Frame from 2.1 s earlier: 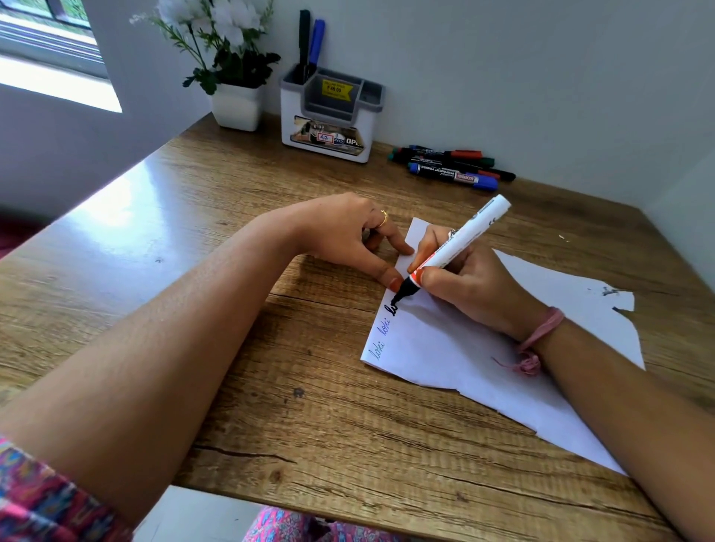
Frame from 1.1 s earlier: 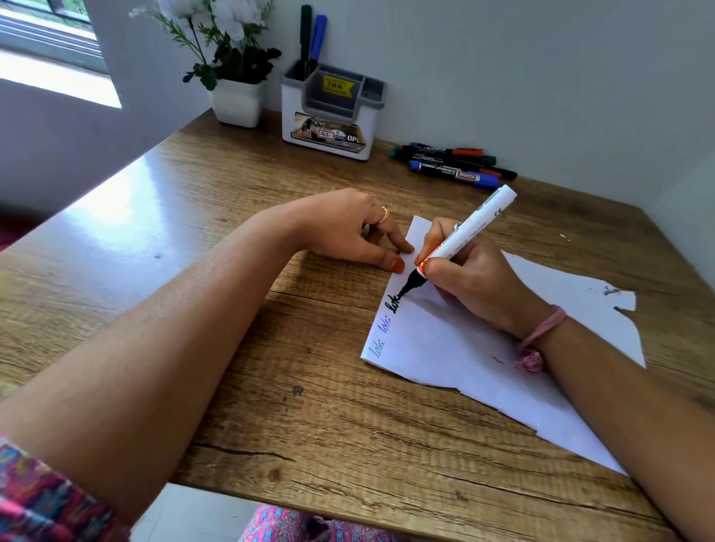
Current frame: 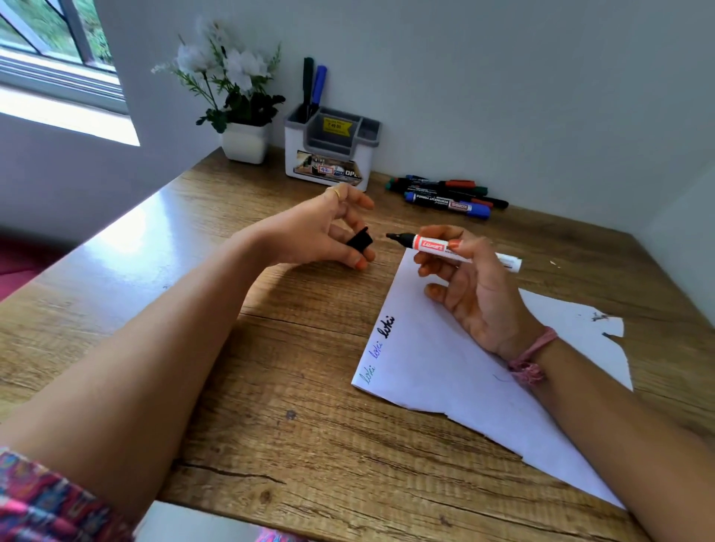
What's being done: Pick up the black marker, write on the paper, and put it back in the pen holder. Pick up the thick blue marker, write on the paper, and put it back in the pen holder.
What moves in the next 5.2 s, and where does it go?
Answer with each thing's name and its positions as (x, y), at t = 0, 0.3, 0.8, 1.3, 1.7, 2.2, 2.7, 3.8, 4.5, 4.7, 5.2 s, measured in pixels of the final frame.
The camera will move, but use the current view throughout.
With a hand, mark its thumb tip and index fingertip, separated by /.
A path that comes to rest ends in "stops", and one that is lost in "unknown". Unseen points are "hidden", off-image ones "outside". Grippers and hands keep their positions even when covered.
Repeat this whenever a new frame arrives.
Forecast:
white-barreled black whiteboard marker: (456, 249) (449, 252) (426, 251) (418, 254) (425, 245) (344, 174) (282, 8) (308, 100) stops
thick blue permanent marker: (447, 203) (447, 203) (447, 203) (447, 203) (447, 203) (447, 203) (447, 203) (447, 203) (454, 204) (448, 205) (415, 191)
left hand: (362, 265)/(375, 209) (364, 264)/(374, 215) (372, 259)/(382, 232) (364, 257)/(378, 235) (375, 243)/(385, 222) (317, 137)/(312, 121) outside (317, 50)/(303, 27) (426, 184)/(428, 170) (420, 202)/(419, 186) (410, 169)/(402, 172)
right hand: (445, 240)/(420, 232) (434, 245)/(429, 241) (419, 250)/(414, 241) (411, 259)/(405, 241) (423, 246)/(415, 234) (420, 274)/(412, 267) (418, 279)/(406, 275) stops

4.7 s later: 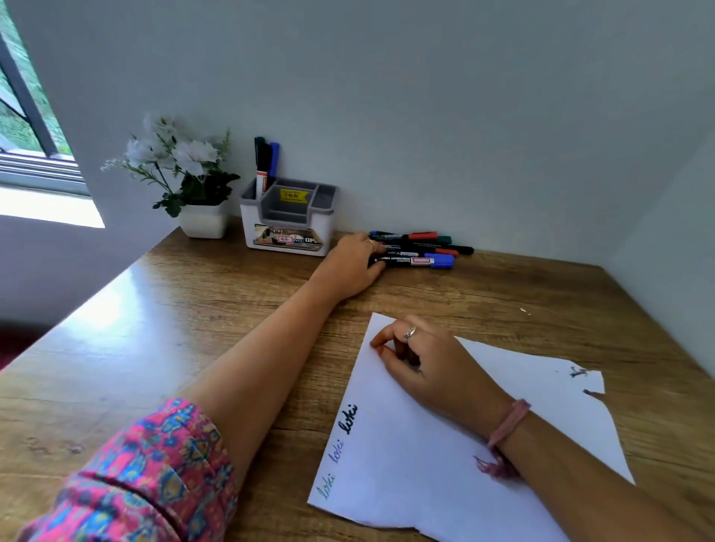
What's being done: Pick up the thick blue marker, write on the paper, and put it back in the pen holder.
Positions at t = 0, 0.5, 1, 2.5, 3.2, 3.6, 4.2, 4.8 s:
thick blue permanent marker: (413, 259) (372, 256) (335, 292) (447, 266) (401, 335) (405, 339) (399, 347) (403, 342)
left hand: (383, 261)/(382, 244) (362, 238)/(356, 240) (334, 243)/(334, 251) (345, 269)/(381, 325) (359, 371)/(367, 338) (357, 389)/(373, 337) (357, 394)/(371, 340) (360, 372)/(373, 337)
right hand: (381, 346)/(368, 343) (380, 349)/(369, 343) (384, 343)/(374, 338) (427, 267)/(402, 274) (362, 384)/(353, 368) (371, 387)/(365, 381) (362, 393)/(361, 390) (368, 390)/(367, 385)

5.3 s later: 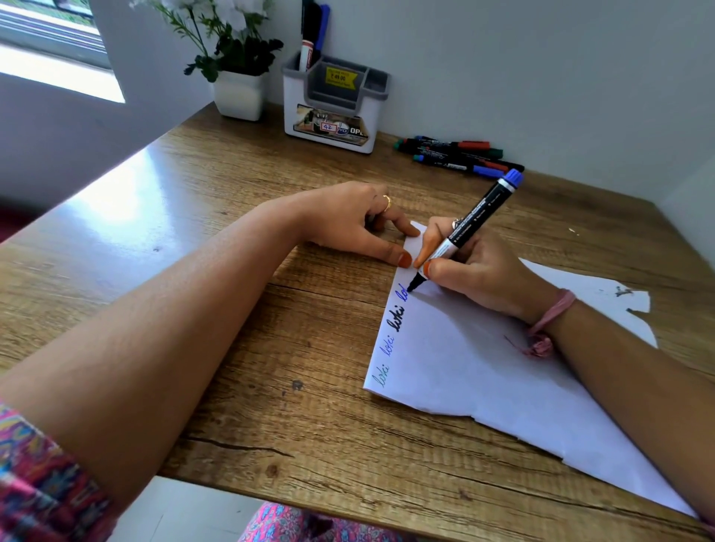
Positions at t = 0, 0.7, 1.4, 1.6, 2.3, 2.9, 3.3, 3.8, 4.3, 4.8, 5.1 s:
thick blue permanent marker: (466, 229) (469, 222) (490, 208) (499, 212) (450, 215) (443, 215) (436, 198) (329, 87) outside (303, 30) (303, 38)
left hand: (412, 257)/(421, 232) (411, 258)/(422, 230) (396, 243)/(414, 196) (384, 226)/(412, 201) (391, 221)/(407, 187) (382, 209)/(391, 194) (387, 172)/(390, 150) (290, 40)/(280, 24) outside (313, 5)/outside (315, 2)/outside
right hand: (424, 269)/(424, 264) (421, 264)/(429, 257) (434, 236)/(437, 233) (445, 214)/(444, 205) (435, 212)/(439, 208) (424, 222)/(422, 203) (418, 225)/(418, 200) (419, 252)/(403, 246) (418, 253)/(397, 244) stops

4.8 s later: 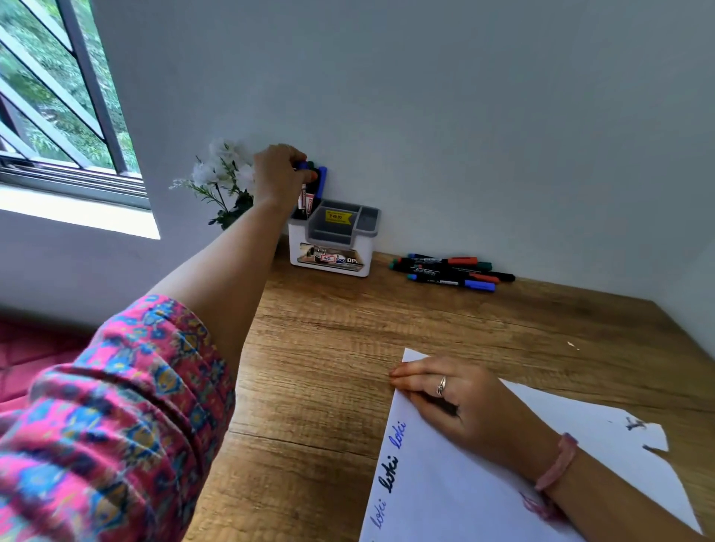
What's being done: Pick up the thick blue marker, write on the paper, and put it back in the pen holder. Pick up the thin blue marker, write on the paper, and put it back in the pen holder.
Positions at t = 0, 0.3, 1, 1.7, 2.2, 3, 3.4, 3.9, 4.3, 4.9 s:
thin blue marker: (451, 282) (451, 282) (451, 282) (439, 289) (394, 297) (417, 330) (448, 320) (459, 314) (469, 318) (458, 334)
left hand: (312, 172)/(300, 156) (313, 170)/(300, 153) (435, 243)/(437, 237) (419, 291)/(412, 281) (383, 272)/(380, 272) (414, 283)/(417, 287) (441, 333)/(450, 348) (441, 328)/(448, 354) (406, 373)/(414, 354) (407, 383)/(414, 358)
right hand: (409, 392)/(388, 379) (409, 391)/(388, 378) (410, 388)/(390, 380) (410, 389)/(391, 381) (410, 393)/(389, 381) (409, 346)/(406, 345) (431, 332)/(424, 334) (430, 323)/(424, 323) (437, 333)/(440, 332) (421, 378)/(418, 378)

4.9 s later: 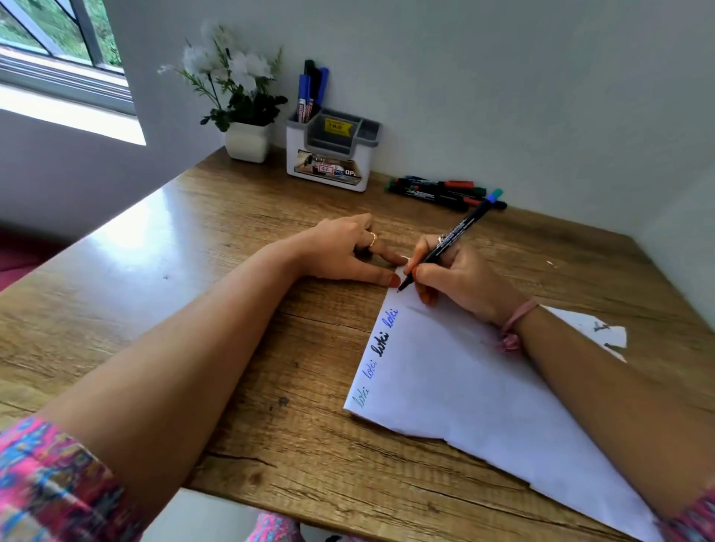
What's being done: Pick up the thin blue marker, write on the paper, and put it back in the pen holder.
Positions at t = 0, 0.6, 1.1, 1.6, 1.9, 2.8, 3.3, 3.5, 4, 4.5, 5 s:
thin blue marker: (451, 238) (444, 245) (447, 245) (448, 242) (448, 240) (450, 238) (475, 224) (471, 244) (463, 239) (431, 238) (423, 243)
left hand: (400, 278)/(407, 262) (403, 282)/(410, 261) (404, 282)/(410, 260) (401, 274)/(404, 261) (401, 273)/(406, 260) (401, 273)/(406, 260) (379, 257)/(399, 217) (367, 247)/(390, 213) (373, 245)/(389, 205) (381, 241)/(398, 224) (377, 233)/(393, 232)
right hand: (414, 273)/(411, 272) (402, 283)/(403, 279) (410, 282)/(409, 279) (409, 279)/(408, 277) (409, 277)/(408, 275) (406, 272)/(410, 272) (430, 249)/(429, 245) (434, 242)/(419, 237) (440, 233)/(443, 232) (422, 231)/(412, 228) (435, 231)/(418, 232)

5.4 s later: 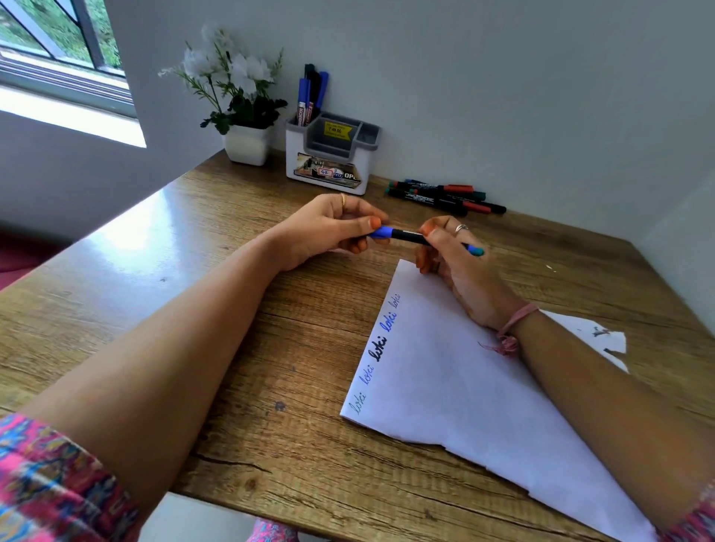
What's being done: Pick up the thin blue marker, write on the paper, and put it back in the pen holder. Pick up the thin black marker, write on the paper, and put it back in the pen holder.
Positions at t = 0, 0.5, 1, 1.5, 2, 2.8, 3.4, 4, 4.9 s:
thin blue marker: (416, 238) (357, 179) (281, 32) (303, 70) (312, 91) stops
thin black marker: (426, 199) (426, 199) (426, 199) (426, 199) (426, 199) (433, 201) (414, 204) (424, 239) (455, 204)
left hand: (375, 226)/(387, 220) (323, 146)/(314, 140) outside (307, 32)/(296, 14) (312, 78)/(294, 46) (412, 188)/(416, 176) (392, 200)/(385, 195) (413, 220)/(414, 240) (428, 230)/(429, 247)
right hand: (422, 227)/(419, 236) (402, 259)/(408, 243) (410, 253)/(409, 242) (411, 255)/(409, 243) (410, 256)/(409, 242) (412, 254)/(410, 243) (410, 254)/(411, 244) (412, 241)/(412, 218) (425, 207)/(426, 215)

